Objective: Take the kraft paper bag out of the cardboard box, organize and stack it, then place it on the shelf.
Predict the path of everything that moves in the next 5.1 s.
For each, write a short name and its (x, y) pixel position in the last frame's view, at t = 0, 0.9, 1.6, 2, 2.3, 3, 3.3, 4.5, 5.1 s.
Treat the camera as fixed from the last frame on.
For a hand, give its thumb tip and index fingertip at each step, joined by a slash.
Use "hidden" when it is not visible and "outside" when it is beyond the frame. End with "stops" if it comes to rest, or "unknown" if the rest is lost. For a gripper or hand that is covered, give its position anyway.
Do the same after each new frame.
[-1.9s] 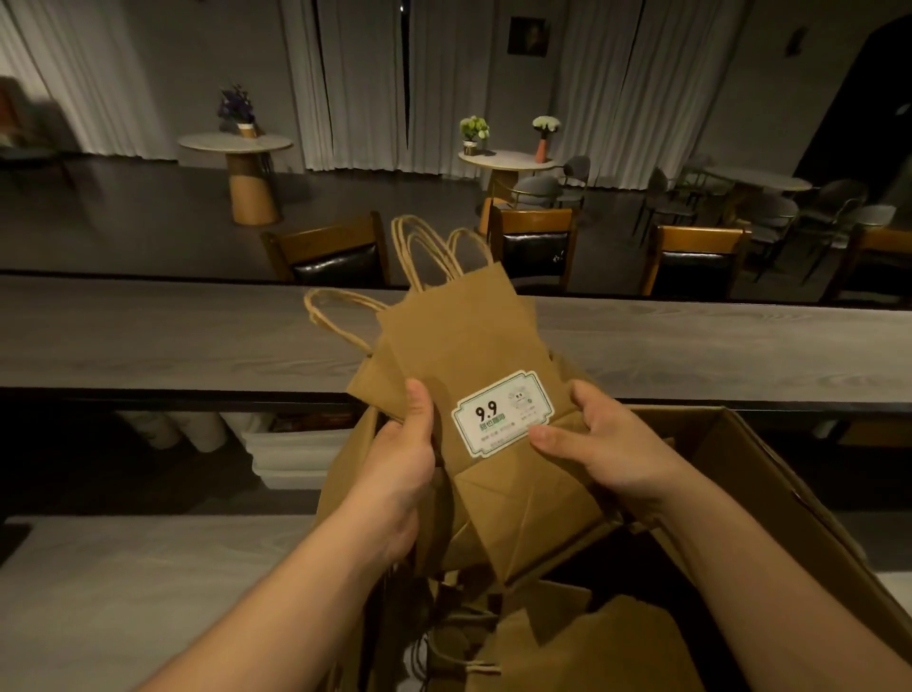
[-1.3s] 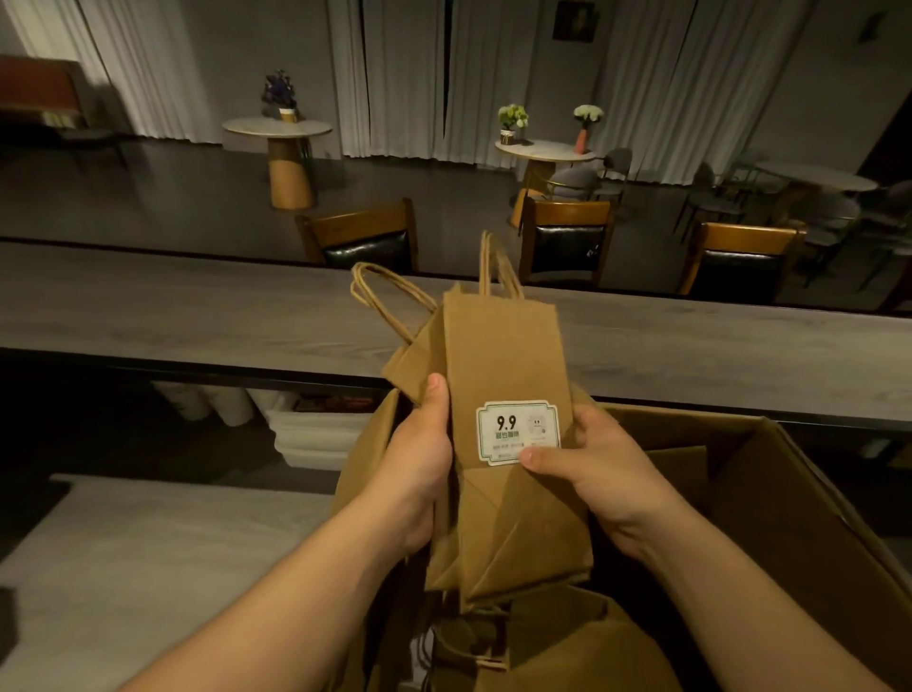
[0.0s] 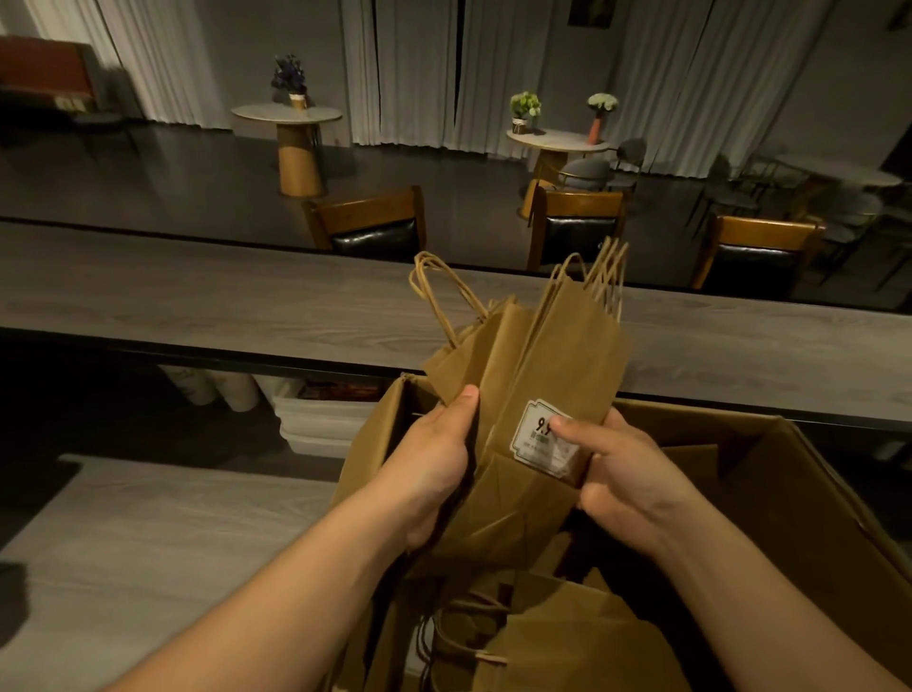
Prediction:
stack of kraft paper bags: (530, 425) (542, 448) outside outside outside (30, 581) (38, 588) outside outside
left hand: (472, 379)/(494, 399) (471, 343)/(496, 369) (214, 326)/(252, 298) outside/(35, 416) (37, 516)/(25, 434) (26, 615)/(53, 529) (34, 621)/(39, 541) outside unknown
right hand: (545, 426)/(553, 396) (552, 416)/(599, 359) (206, 282)/(210, 238) (6, 450)/(17, 426) (85, 574)/(90, 551) (121, 627)/(201, 541) (146, 623)/(197, 568) outside/(41, 430) outside

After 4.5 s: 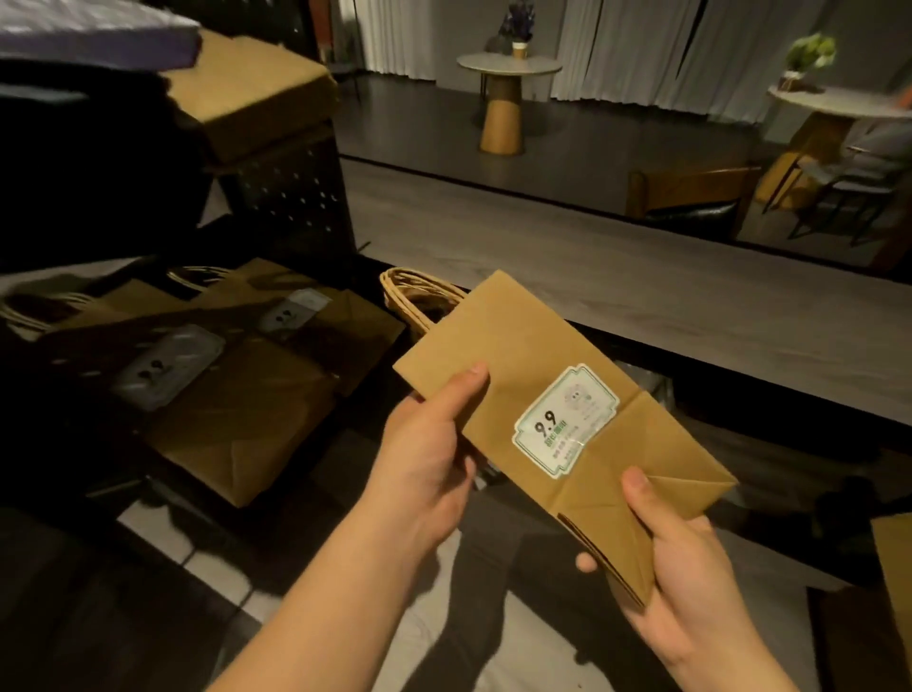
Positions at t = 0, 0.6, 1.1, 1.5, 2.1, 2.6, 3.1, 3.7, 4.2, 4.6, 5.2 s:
stack of kraft paper bags: (559, 421) (335, 265) (318, 302) (328, 304) (358, 299) hidden hidden hidden hidden hidden hidden
right hand: (628, 476)/(613, 442) (397, 309)/(415, 312) (362, 310)/(392, 334) (372, 327)/(386, 343) (609, 347)/(586, 359) outside outside outside outside outside outside

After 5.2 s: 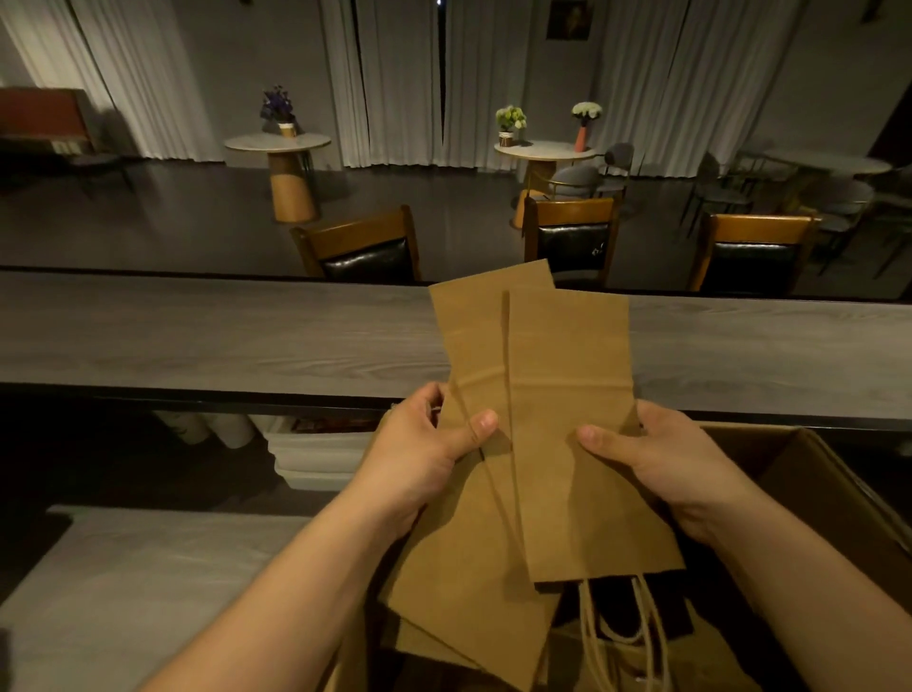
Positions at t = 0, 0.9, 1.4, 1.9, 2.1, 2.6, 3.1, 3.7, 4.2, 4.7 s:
stack of kraft paper bags: (534, 464) (526, 446) (522, 537) (527, 425) (511, 446) (517, 480) (493, 409) (481, 394) (508, 404) (520, 468)
left hand: (498, 411)/(486, 394) (482, 399)/(387, 315) (564, 492)/(541, 506) (525, 442)/(467, 336) (531, 430)/(499, 381) (522, 437)/(508, 383) (506, 409)/(479, 375) (489, 401)/(459, 369) (521, 425)/(497, 373) (484, 395)/(504, 391)
right hand: (573, 425)/(582, 415) (609, 465)/(596, 442) (552, 529)/(532, 445) (531, 431)/(546, 390) (477, 500)/(489, 385) (536, 421)/(600, 345) (534, 553)/(543, 533) outside/(584, 662) (600, 639)/(574, 619) (609, 490)/(580, 474)

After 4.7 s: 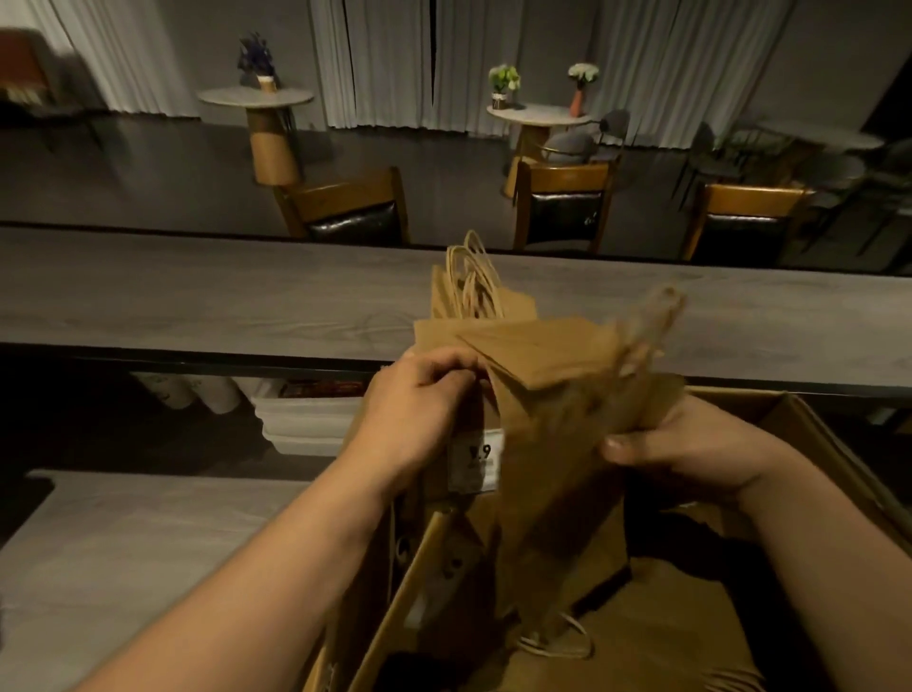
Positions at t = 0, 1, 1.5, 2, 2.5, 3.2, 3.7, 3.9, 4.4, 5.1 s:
stack of kraft paper bags: (513, 428) (537, 431) (521, 430) (529, 420) (520, 458) (551, 436) (516, 407) (513, 396) (283, 346) outside
left hand: (477, 357)/(498, 352) (476, 362)/(475, 351) (481, 362)/(477, 361) (456, 338)/(481, 359) (481, 365)/(502, 399) (468, 356)/(490, 353) (515, 385)/(437, 275) (496, 366)/(420, 288) (234, 310)/(278, 298) outside
right hand: (600, 450)/(572, 434) (622, 352)/(617, 340) (591, 346)/(601, 335) (566, 391)/(564, 364) (528, 509)/(498, 501) (619, 344)/(593, 330) (540, 355)/(551, 313) (521, 337)/(557, 279) (280, 348)/(299, 295) outside

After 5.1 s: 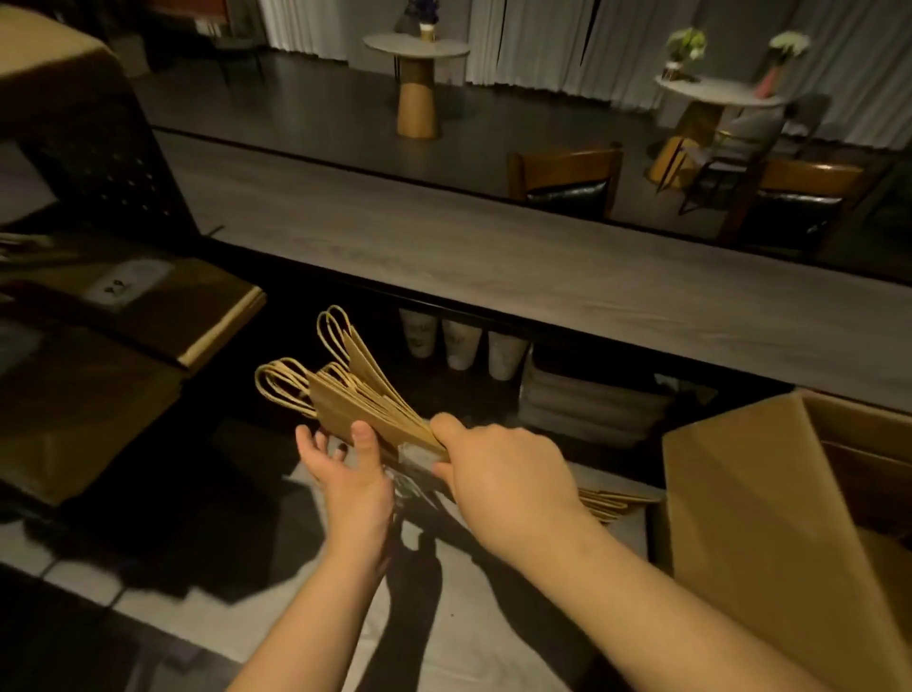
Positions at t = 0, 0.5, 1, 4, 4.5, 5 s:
stack of kraft paper bags: (413, 442) (403, 537) (420, 544) outside outside outside
left hand: (363, 419)/(304, 420) (353, 534)/(355, 495) (371, 560)/(374, 512) unknown
right hand: (432, 457)/(428, 426) (418, 553)/(438, 516) (449, 576)/(526, 491) outside unknown

